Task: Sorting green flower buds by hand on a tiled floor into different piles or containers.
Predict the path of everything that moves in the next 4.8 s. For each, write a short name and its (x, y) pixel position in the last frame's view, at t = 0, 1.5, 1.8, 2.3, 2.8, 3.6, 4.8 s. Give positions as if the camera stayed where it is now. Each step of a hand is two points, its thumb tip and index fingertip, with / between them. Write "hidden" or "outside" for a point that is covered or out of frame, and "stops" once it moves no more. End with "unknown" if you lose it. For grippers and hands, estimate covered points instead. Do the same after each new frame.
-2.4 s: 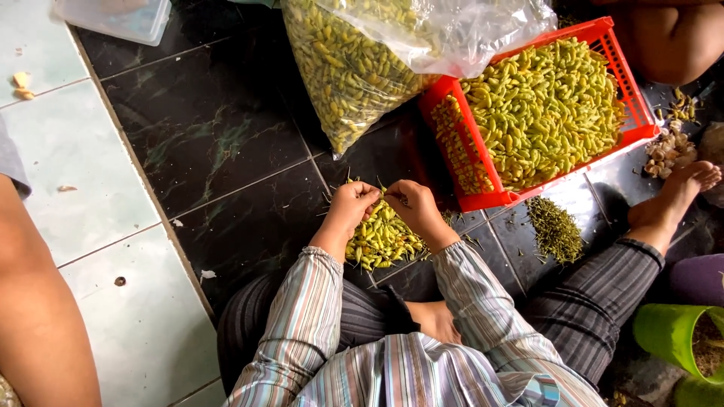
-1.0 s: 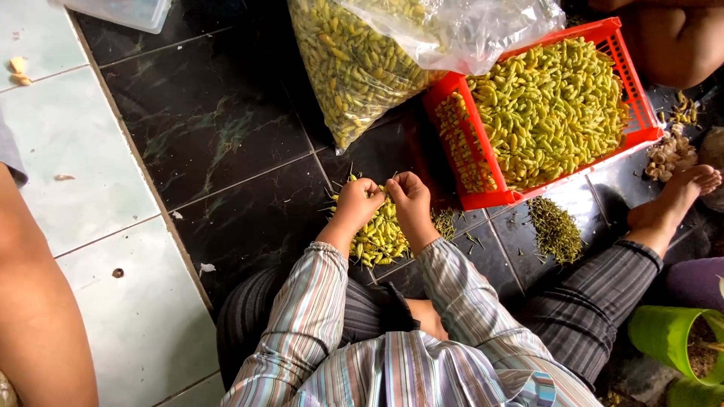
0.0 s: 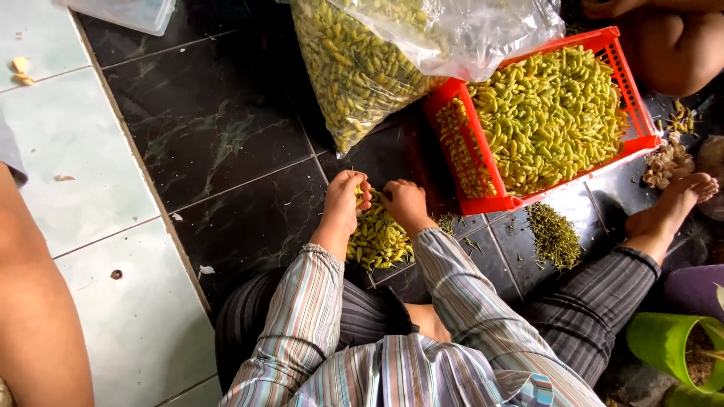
handful of green buds: (360, 193) (357, 190) (365, 196) (371, 207) (364, 199) (373, 201) (371, 190)
left hand: (359, 175)/(363, 178) (356, 175)/(356, 175) (368, 175)/(366, 183) (383, 187)/(380, 189) (368, 181)/(365, 180) (382, 190)/(381, 193) (382, 191)/(380, 191)

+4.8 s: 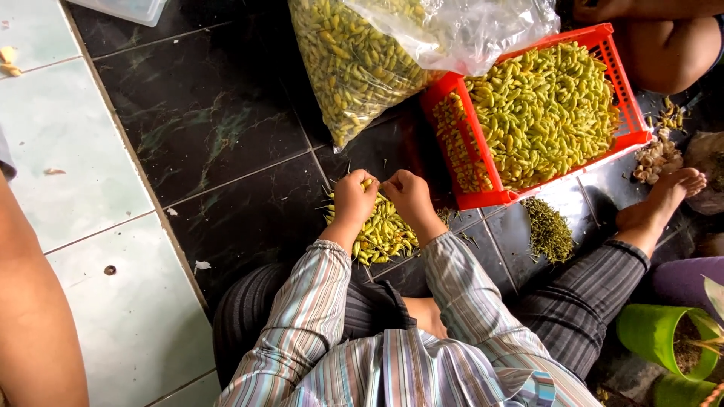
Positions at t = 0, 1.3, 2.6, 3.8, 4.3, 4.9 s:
handful of green buds: (366, 184) (368, 190) (360, 186) (344, 183) (339, 181) (360, 188)
left hand: (377, 185)/(375, 185) (379, 181)/(376, 186) (377, 176)/(377, 175) (335, 163)/(339, 165) (328, 159)/(333, 164) (371, 172)/(366, 177)
right hand: (385, 185)/(387, 188) (397, 182)/(398, 186) (383, 180)/(385, 179) (377, 184)/(380, 179) (364, 184)/(370, 185) (380, 178)/(382, 179)

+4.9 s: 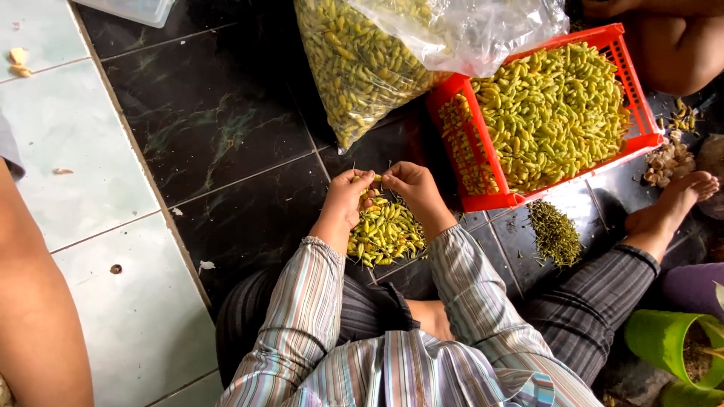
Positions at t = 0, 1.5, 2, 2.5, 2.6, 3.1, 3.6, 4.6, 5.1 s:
handful of green buds: (363, 188) (364, 187) (358, 187) (368, 194) (368, 194) (362, 193) (365, 195) (353, 182) (339, 178)
left hand: (374, 172)/(369, 177) (377, 173)/(372, 175) (360, 167)/(360, 165) (387, 181)/(380, 186) (386, 181)/(380, 185) (368, 171)/(366, 170) (377, 176)/(372, 178) (358, 158)/(359, 163) (339, 156)/(341, 153)
right hand: (383, 178)/(384, 179) (387, 174)/(388, 175) (387, 202)/(391, 198) (390, 196)/(394, 187) (392, 193)/(395, 188) (401, 201)/(403, 185) (394, 200)/(395, 198) (406, 181)/(415, 170) (359, 178)/(360, 174)

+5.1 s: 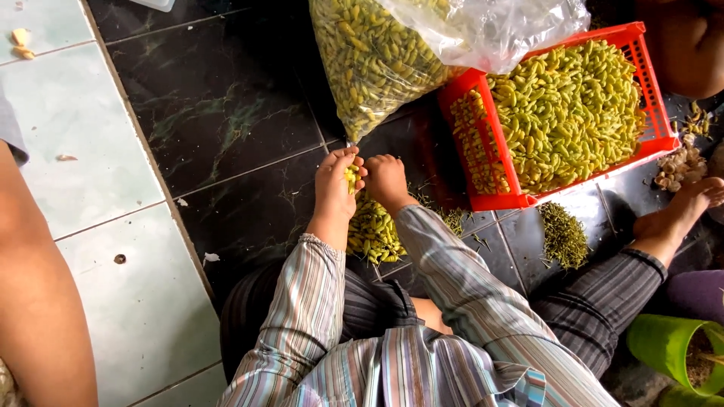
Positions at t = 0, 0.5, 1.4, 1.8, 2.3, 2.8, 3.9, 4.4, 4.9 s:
handful of green buds: (351, 176) (352, 179) (379, 187) (379, 194) (380, 193) (379, 189) (384, 193) (379, 189) (377, 191)
left hand: (352, 154)/(353, 151) (355, 158)/(356, 156) (397, 188)/(394, 190) (390, 168)/(388, 174) (401, 185)/(396, 185) (396, 180)/(391, 183) (406, 196)/(402, 194) (394, 184)/(392, 185) (386, 173)/(387, 170)
right hand: (369, 176)/(370, 172) (372, 173)/(372, 171) (419, 177)/(422, 175) (404, 199)/(413, 197) (410, 191)/(410, 191) (412, 181)/(415, 183) (416, 196)/(417, 196) (421, 183)/(424, 182) (393, 215)/(394, 208)

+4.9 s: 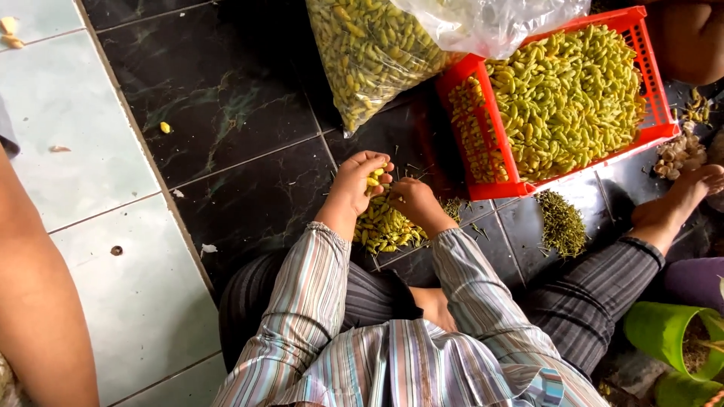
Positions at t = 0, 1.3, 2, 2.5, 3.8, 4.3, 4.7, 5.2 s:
single yellow-green bud: (165, 128) (165, 128) (165, 128) (165, 128) (165, 128) (147, 136) hidden hidden
left hand: (382, 160)/(384, 157) (384, 156)/(385, 159) (396, 179)/(392, 176) (391, 186)/(387, 184) (399, 112)/(393, 111) (167, 150)/(166, 129) (210, 151)/(207, 146) (570, 46)/(549, 14)
right hand: (391, 204)/(392, 197) (371, 201)/(385, 197) (401, 176)/(404, 172) (402, 177)/(408, 185) (452, 251)/(458, 238) (455, 240)/(457, 228) (453, 246)/(457, 235) (457, 240)/(464, 235)

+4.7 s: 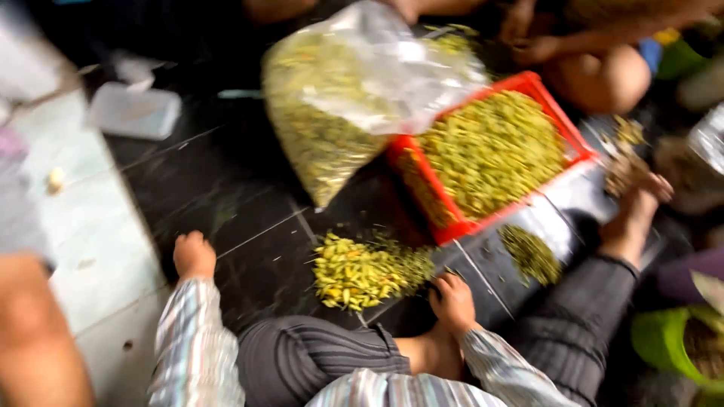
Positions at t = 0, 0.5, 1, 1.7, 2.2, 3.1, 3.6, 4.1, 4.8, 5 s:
few green buds: hidden hidden hidden hidden hidden (307, 223) (311, 226) (331, 234) hidden hidden
left hand: (206, 241)/(204, 237) (438, 120)/(426, 99) (321, 231)/(320, 229) (325, 219)/(327, 216) (334, 228)/(334, 222) (302, 220)/(306, 215) (304, 216)/(312, 215) (317, 218)/(338, 224) (345, 238)/(350, 228) (351, 248)/(355, 228)
right hand: (431, 291)/(433, 281) (435, 285)/(440, 279) (412, 267)/(412, 261) (386, 247)/(384, 243) (386, 251)/(385, 247) (348, 271)/(344, 261) (353, 269)/(346, 261) (351, 245)/(354, 241) (342, 248)/(341, 236) (351, 250)/(349, 239)

